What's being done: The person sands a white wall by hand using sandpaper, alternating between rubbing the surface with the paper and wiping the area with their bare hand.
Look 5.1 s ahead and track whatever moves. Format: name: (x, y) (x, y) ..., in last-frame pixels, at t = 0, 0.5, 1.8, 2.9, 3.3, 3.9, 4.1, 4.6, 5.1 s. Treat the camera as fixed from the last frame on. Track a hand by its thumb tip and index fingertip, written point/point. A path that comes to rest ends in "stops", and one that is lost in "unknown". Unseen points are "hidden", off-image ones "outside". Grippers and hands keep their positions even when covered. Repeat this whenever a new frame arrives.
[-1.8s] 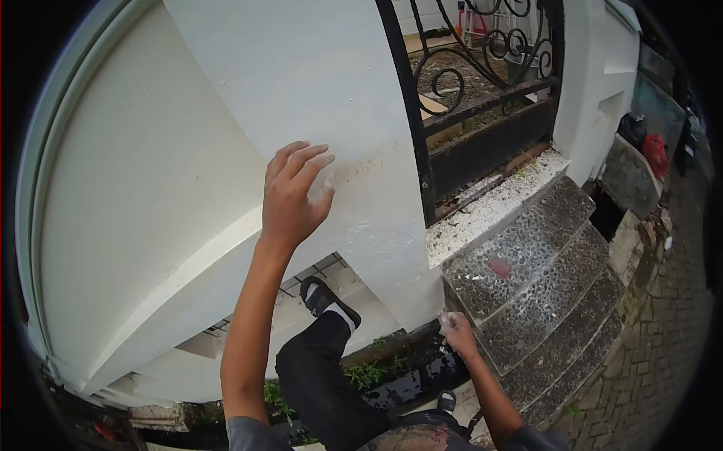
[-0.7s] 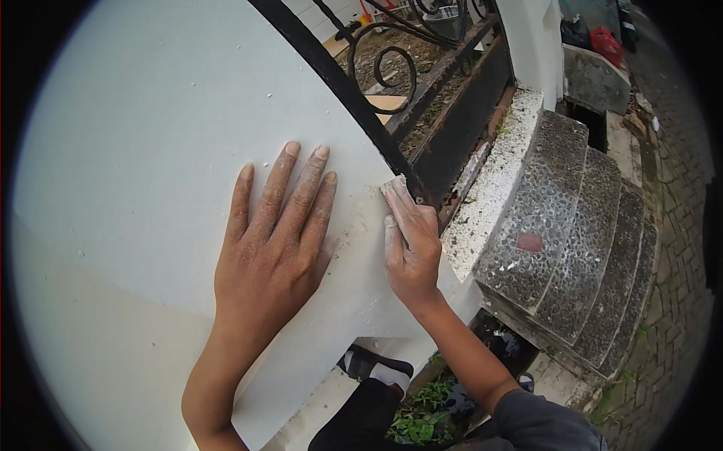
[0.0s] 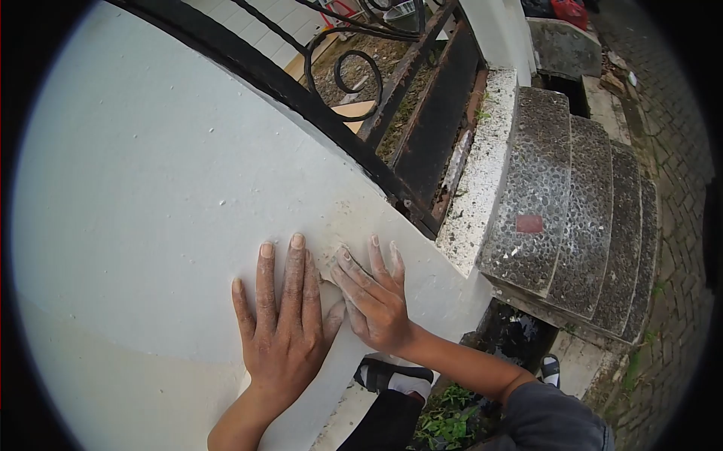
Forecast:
small piece of sandpaper: (334, 267) (338, 267) (355, 229) (336, 263) (340, 241) (357, 202) (351, 207) (351, 202) (325, 267)
left hand: (333, 308)/(304, 257) (342, 311)/(303, 253) (331, 333)/(322, 293) (329, 317)/(313, 279) (330, 312)/(308, 281) (325, 322)/(321, 313) stops
right hand: (350, 292)/(333, 268) (350, 289)/(332, 266) (365, 258)/(344, 237) (358, 287)/(332, 276) (359, 268)/(336, 253) (372, 229)/(349, 209) (369, 232)/(346, 216) (366, 233)/(344, 216) (355, 273)/(327, 264)

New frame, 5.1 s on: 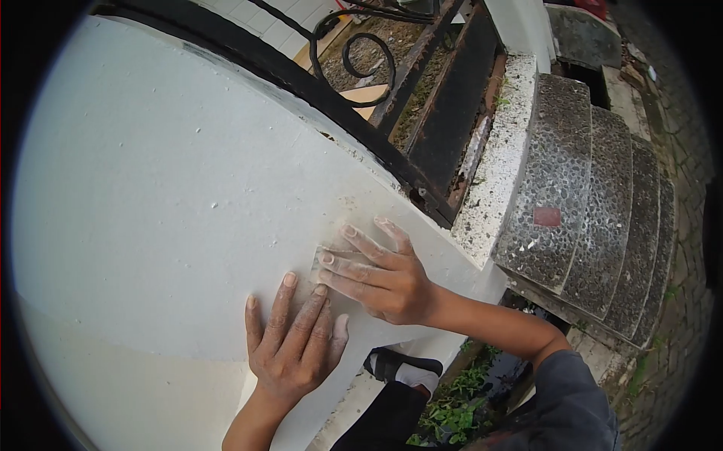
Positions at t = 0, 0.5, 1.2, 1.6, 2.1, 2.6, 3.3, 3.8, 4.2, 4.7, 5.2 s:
small piece of sandpaper: (329, 265) (333, 260) (349, 221) (324, 271) (338, 207) (343, 201) (334, 271) (366, 236) (354, 267) (381, 213) (365, 232)
right hand: (361, 272)/(330, 262) (357, 277)/(331, 269) (366, 244)/(342, 233) (354, 287)/(325, 279) (360, 237)/(333, 222) (365, 232)/(336, 217) (366, 275)/(338, 266) (383, 256)/(361, 245) (379, 278)/(352, 274) (387, 247)/(365, 234) (382, 253)/(360, 239)

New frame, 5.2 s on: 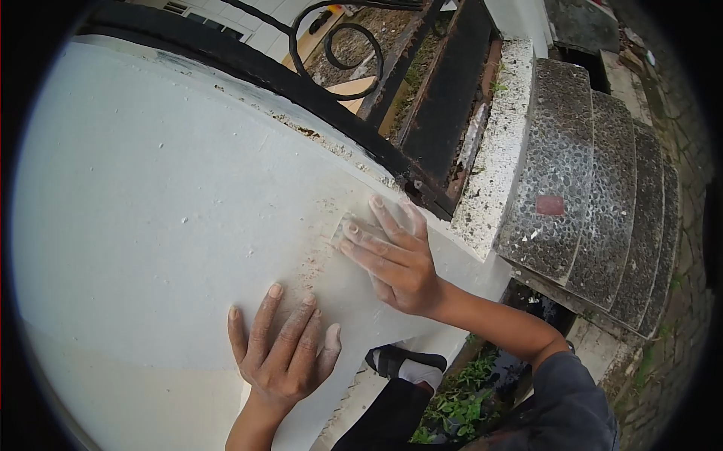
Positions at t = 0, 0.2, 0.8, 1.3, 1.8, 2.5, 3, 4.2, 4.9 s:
small piece of sandpaper: (350, 233) (353, 228) (363, 218) (350, 238) (345, 256) (424, 195) (342, 229) (330, 287) (328, 291)
left hand: (321, 329)/(314, 323) (327, 323)/(315, 306) (323, 319)/(303, 291) (322, 319)/(303, 291) unknown
right hand: (371, 255)/(345, 241) (368, 257)/(343, 244) (378, 242)/(356, 228) (369, 263)/(343, 255) (379, 257)/(352, 251) (435, 212)/(437, 193) (349, 246)/(334, 221) (343, 302)/(319, 296) (341, 303)/(318, 298)

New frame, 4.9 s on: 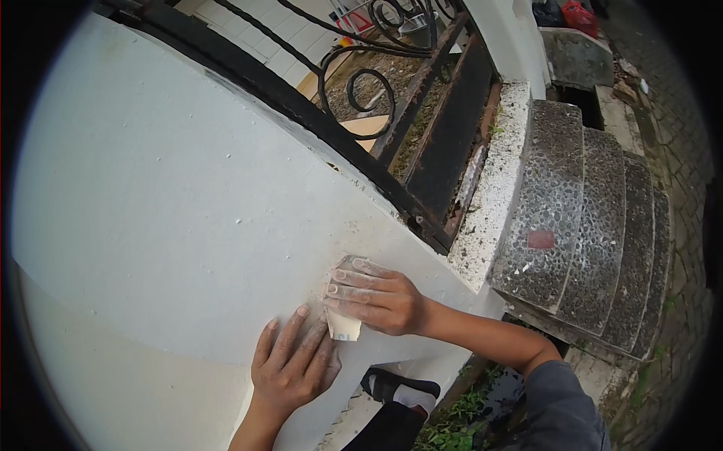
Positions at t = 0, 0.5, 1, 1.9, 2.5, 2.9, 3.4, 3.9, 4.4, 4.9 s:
small piece of sandpaper: (345, 299) (373, 245) (373, 261) (356, 290) (337, 330) (344, 301) (344, 306) (366, 276) (364, 263) (346, 273)
left hand: (324, 350)/(327, 337) (325, 351)/(327, 339) (328, 350)/(329, 334) (321, 364)/(312, 367) (315, 379)/(306, 376) (313, 390)/(301, 390) (311, 400)/(299, 387) (308, 401)/(298, 388) (314, 384)/(315, 372) (312, 377)/(308, 353)
right hand: (354, 311)/(336, 304) (374, 271)/(360, 253) (371, 281)/(361, 262) (367, 300)/(351, 291) (354, 311)/(340, 299) (352, 308)/(337, 297) (345, 321)/(331, 306) (337, 336)/(324, 328) (359, 283)/(351, 268) (351, 288)/(335, 276)

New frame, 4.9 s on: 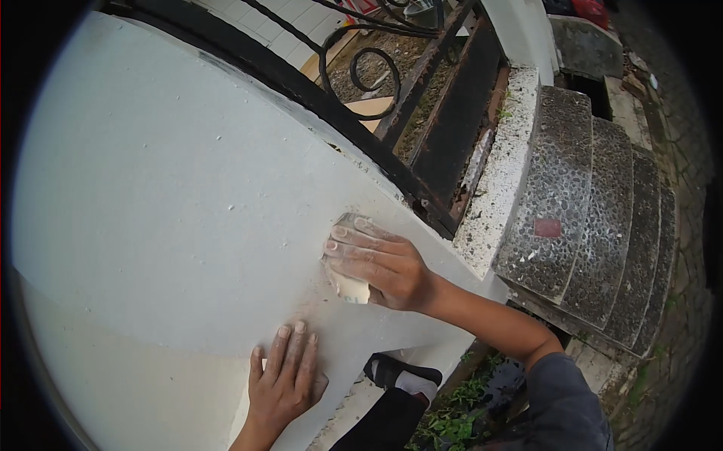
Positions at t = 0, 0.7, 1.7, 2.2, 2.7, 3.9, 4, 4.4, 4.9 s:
small piece of sandpaper: (348, 260) (338, 287) (344, 295) (324, 341) (314, 360) (314, 375) (330, 328) (341, 310) (319, 344)
left hand: (313, 368)/(308, 343) (325, 346)/(290, 312) (317, 346)/(291, 317) (307, 362)/(284, 347) (307, 374)/(263, 357) (300, 374)/(254, 356) (306, 378)/(258, 359) stops
right hand: (353, 277)/(336, 264) (350, 296)/(332, 288) (358, 288)/(334, 282) (330, 331)/(316, 322) (310, 367)/(299, 356) (312, 373)/(303, 369) (325, 335)/(316, 327) (331, 319)/(324, 309) (311, 368)/(299, 362)

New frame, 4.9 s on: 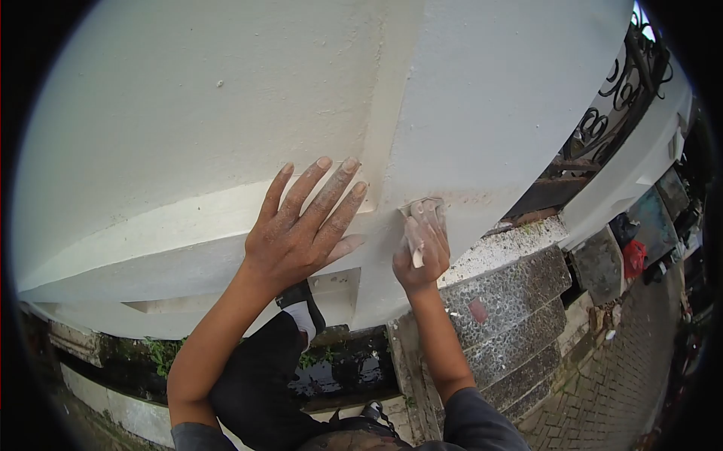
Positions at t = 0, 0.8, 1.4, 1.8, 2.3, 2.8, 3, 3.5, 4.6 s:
small piece of sandpaper: (420, 229) (389, 234) (446, 221) (382, 226) (489, 217) (378, 226) (495, 212) (398, 228) (462, 219)
left hand: (361, 239)/(363, 189) (356, 236)/(346, 178) (367, 235)/(348, 173) (367, 235)/(348, 170) (366, 230)/(345, 166) (364, 222)/(342, 166) (366, 227)/(348, 164) (375, 226)/(346, 162) (371, 231)/(371, 191)
right hand: (375, 238)/(369, 223) (375, 241)/(374, 223) (426, 221)/(433, 207) (393, 230)/(392, 211) (466, 212)/(469, 201) (393, 231)/(389, 218) (474, 211)/(478, 202) (431, 223)/(435, 207) (447, 220)/(450, 211)

